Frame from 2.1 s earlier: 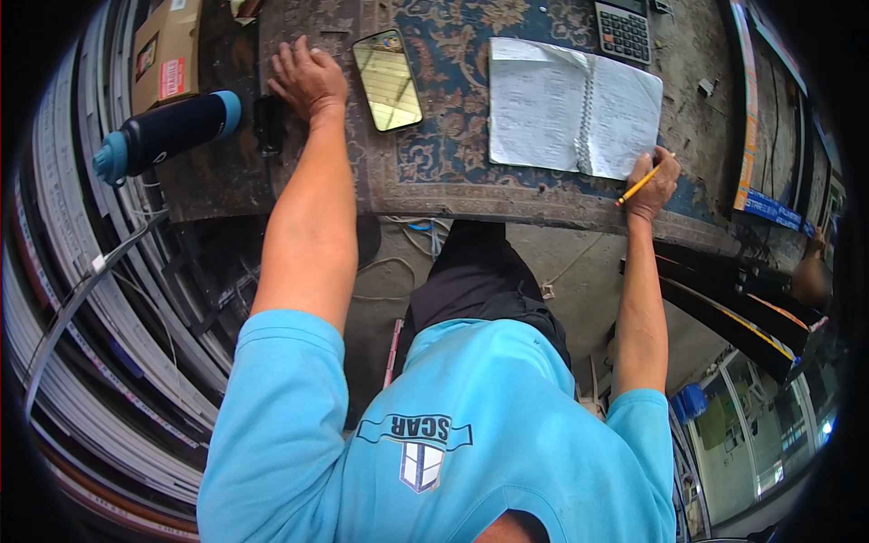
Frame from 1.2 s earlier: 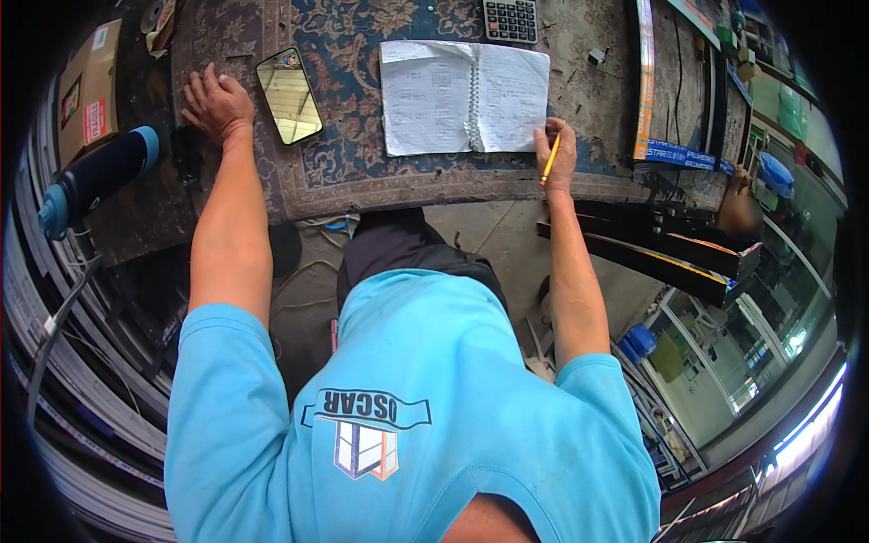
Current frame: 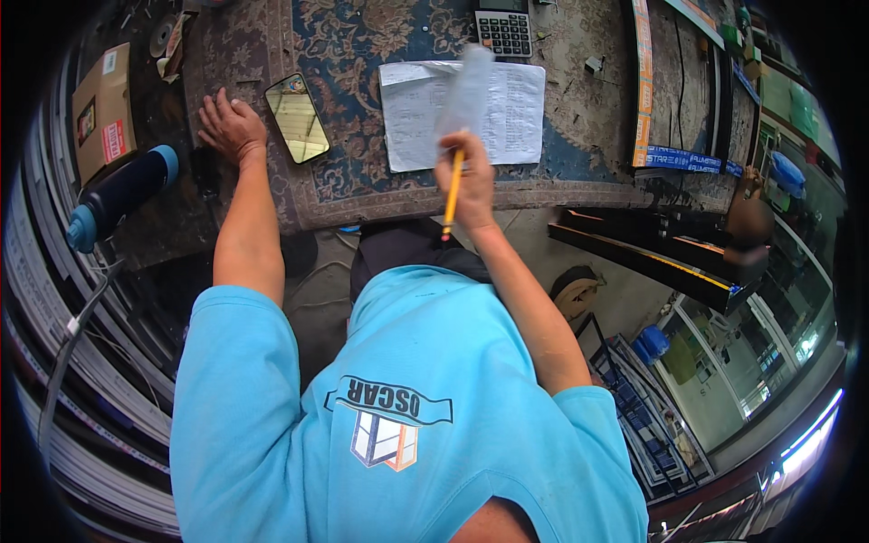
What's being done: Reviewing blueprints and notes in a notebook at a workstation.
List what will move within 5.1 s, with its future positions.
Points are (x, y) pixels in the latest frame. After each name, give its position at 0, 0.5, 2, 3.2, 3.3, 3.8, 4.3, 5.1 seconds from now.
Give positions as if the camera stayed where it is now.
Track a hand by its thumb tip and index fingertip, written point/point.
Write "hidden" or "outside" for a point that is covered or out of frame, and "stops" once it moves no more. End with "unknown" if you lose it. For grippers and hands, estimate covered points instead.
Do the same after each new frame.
yellow pencil: (452, 194) (472, 192) (426, 201) (537, 155) (510, 159) (510, 143) (518, 141) (437, 190)
left hand: (235, 99)/(222, 87) (236, 100)/(222, 89) (236, 98)/(221, 87) (402, 151)/(401, 123) (417, 152)/(420, 123) (418, 133)/(420, 102) (410, 108)/(398, 72) (403, 91)/(396, 81)
right hand: (445, 161)/(448, 144) (448, 152)/(449, 142) (430, 169)/(437, 149) (544, 149)/(561, 142) (525, 141)/(541, 128) (515, 134)/(540, 124) (519, 134)/(546, 126) (435, 174)/(446, 154)

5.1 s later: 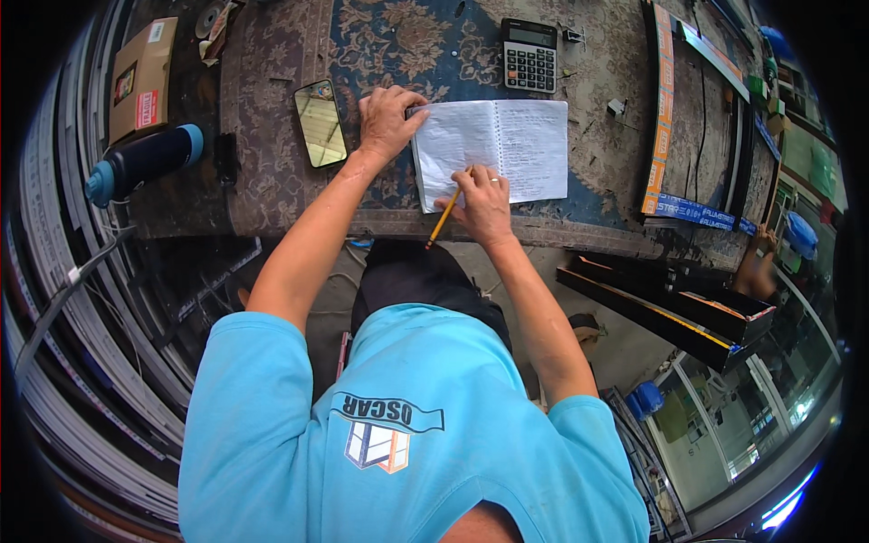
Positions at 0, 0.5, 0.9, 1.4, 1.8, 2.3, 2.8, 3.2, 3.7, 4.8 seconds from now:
yellow pencil: (445, 214) (506, 212) (555, 206) (510, 205) (522, 204) stops
left hand: (426, 113)/(421, 102) (360, 257)/(363, 256) (353, 266)/(375, 282) (442, 158)/(451, 130) (436, 155)/(438, 124) (430, 150)/(427, 113) (422, 143)/(421, 110) (422, 142)/(423, 110) (420, 138)/(414, 106) (416, 137)/(411, 104)
right hand: (445, 199)/(459, 180) (498, 178)/(503, 177) (575, 184)/(581, 180) (512, 170)/(514, 153) (529, 170)/(534, 155) (529, 168)/(534, 154) stops

